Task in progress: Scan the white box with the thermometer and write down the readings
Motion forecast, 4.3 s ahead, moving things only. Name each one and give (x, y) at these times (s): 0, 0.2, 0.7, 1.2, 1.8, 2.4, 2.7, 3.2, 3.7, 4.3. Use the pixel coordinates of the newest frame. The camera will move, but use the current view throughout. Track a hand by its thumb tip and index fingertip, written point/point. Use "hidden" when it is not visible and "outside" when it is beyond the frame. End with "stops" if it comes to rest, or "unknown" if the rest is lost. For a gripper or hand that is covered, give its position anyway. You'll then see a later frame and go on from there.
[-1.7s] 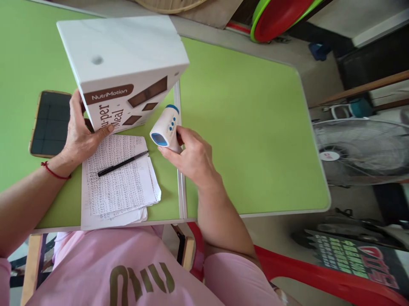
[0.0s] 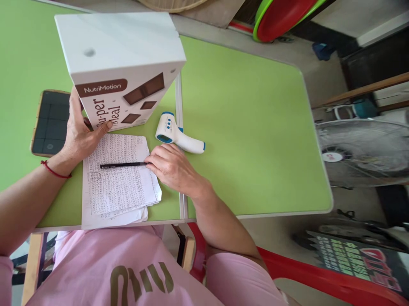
black pen: (126, 165) (125, 167) (178, 144) (179, 151) (177, 152) (180, 153) (176, 153) (173, 152) stops
right hand: (146, 164)/(145, 164) (146, 164)/(147, 165) (148, 162)/(150, 161) (150, 153)/(151, 150) (149, 152)/(151, 152) (151, 149)/(152, 150) stops

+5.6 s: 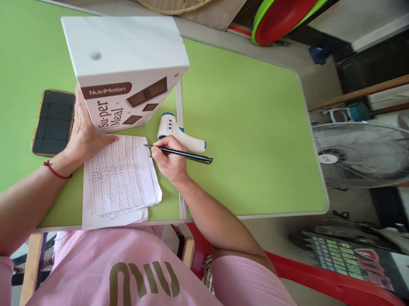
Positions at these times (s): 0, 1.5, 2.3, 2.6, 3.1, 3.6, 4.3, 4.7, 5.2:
white NutriMotion box: (124, 73) (125, 73) (124, 73) (122, 72) (124, 73) (123, 72) (123, 72) (124, 73) (128, 86)
white and blue infrared thermometer: (179, 134) (179, 134) (179, 134) (179, 134) (179, 134) (179, 134) (174, 133) (171, 133) (182, 129)
black pen: (179, 153) (177, 153) (184, 156) (172, 154) (133, 156) (134, 161) (134, 172) stops
left hand: (117, 137)/(99, 99) (118, 137)/(99, 97) (116, 128)/(98, 90) (117, 129)/(103, 103) (117, 128)/(101, 97) (116, 129)/(103, 100) (118, 132)/(101, 101) (118, 130)/(94, 92) unknown
right hand: (155, 147)/(156, 150) (152, 148)/(154, 151) (156, 148)/(158, 151) (154, 155)/(150, 150) (142, 160)/(141, 160) (140, 160)/(138, 158) (173, 145)/(177, 124) (171, 145)/(175, 126) (170, 146)/(177, 130)

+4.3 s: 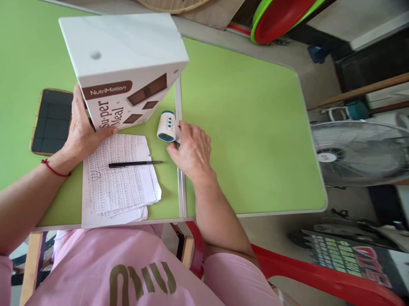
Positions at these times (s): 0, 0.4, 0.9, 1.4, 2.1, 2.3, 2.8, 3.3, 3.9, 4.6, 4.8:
white NutriMotion box: (123, 71) (124, 72) (128, 85) (132, 98) stops
white and blue infrared thermometer: (174, 132) (170, 132) (181, 127) (163, 146) (158, 162) (155, 166) (153, 162) (150, 164) stops
left hand: (118, 132)/(101, 100) (118, 129)/(94, 92) unknown
right hand: (173, 144)/(177, 123) (171, 144)/(174, 125) (169, 145)/(176, 129) (154, 168)/(162, 146) (147, 180)/(147, 171) (142, 183)/(146, 175) (142, 180)/(147, 176) (138, 179)/(145, 178) stops

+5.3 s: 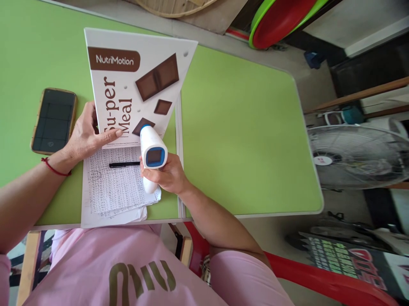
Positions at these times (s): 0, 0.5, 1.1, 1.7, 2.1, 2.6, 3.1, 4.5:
white NutriMotion box: (135, 85) (136, 85) (133, 85) (134, 80) (133, 80) (134, 76) (128, 51) (122, 55)
white and blue infrared thermometer: (152, 154) (152, 153) (152, 153) (153, 149) (152, 147) (154, 145) (166, 125) (179, 123)
black pen: (132, 163) (132, 163) (132, 163) (132, 163) (132, 163) (132, 163) (132, 163) (144, 159)
left hand: (124, 136)/(109, 107) (125, 140)/(108, 106) (126, 138)/(107, 102) (125, 132)/(103, 99) (126, 133)/(106, 98) (126, 130)/(104, 96) (118, 118)/(94, 80) (116, 112)/(96, 77)
right hand: (139, 172)/(144, 169) (139, 171)/(145, 169) (139, 170)/(145, 167) (141, 167)/(145, 163) (141, 165)/(145, 162) (141, 164)/(146, 161) (154, 139)/(159, 136) (140, 165)/(138, 155)

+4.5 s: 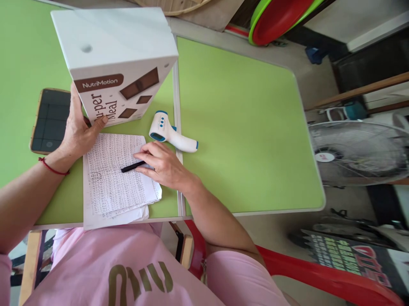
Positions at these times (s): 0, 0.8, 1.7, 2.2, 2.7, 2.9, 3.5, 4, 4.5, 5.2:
black pen: (138, 164) (164, 149) (183, 148) (179, 152) (178, 155) (179, 157) (173, 156) stops
left hand: (111, 120)/(92, 86) (111, 119)/(91, 87) (114, 127)/(53, 70) (117, 137)/(97, 94) (97, 114)/(68, 86) (110, 127)/(91, 112) (127, 158)/(122, 138) (127, 154)/(134, 150) stops
right hand: (135, 169)/(133, 159) (158, 145)/(164, 150) (164, 141)/(167, 142) (154, 143)/(154, 140) (153, 148)/(152, 145) (151, 150)/(152, 147) (147, 150)/(149, 153) stops

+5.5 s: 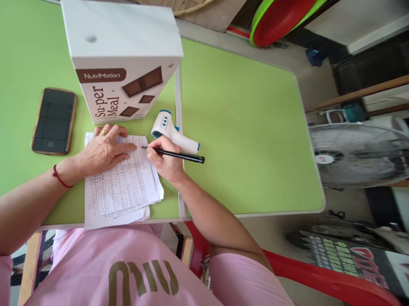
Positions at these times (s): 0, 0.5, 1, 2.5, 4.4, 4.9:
white NutriMotion box: (121, 61) (121, 61) (121, 61) (121, 61) hidden (127, 95)
white and blue infrared thermometer: (173, 133) (173, 133) (173, 133) (173, 133) (195, 119) (150, 155)
black pen: (173, 154) (177, 152) (176, 152) (156, 175) (118, 165) (118, 165)
left hand: (128, 152)/(135, 148) (127, 153)/(135, 148) (128, 153)/(135, 148) (105, 121)/(84, 100) unknown
right hand: (149, 148)/(151, 153) (151, 148)/(152, 151) (151, 147)/(152, 152) (151, 152)/(146, 153) (174, 139)/(175, 128) (139, 172)/(143, 165)

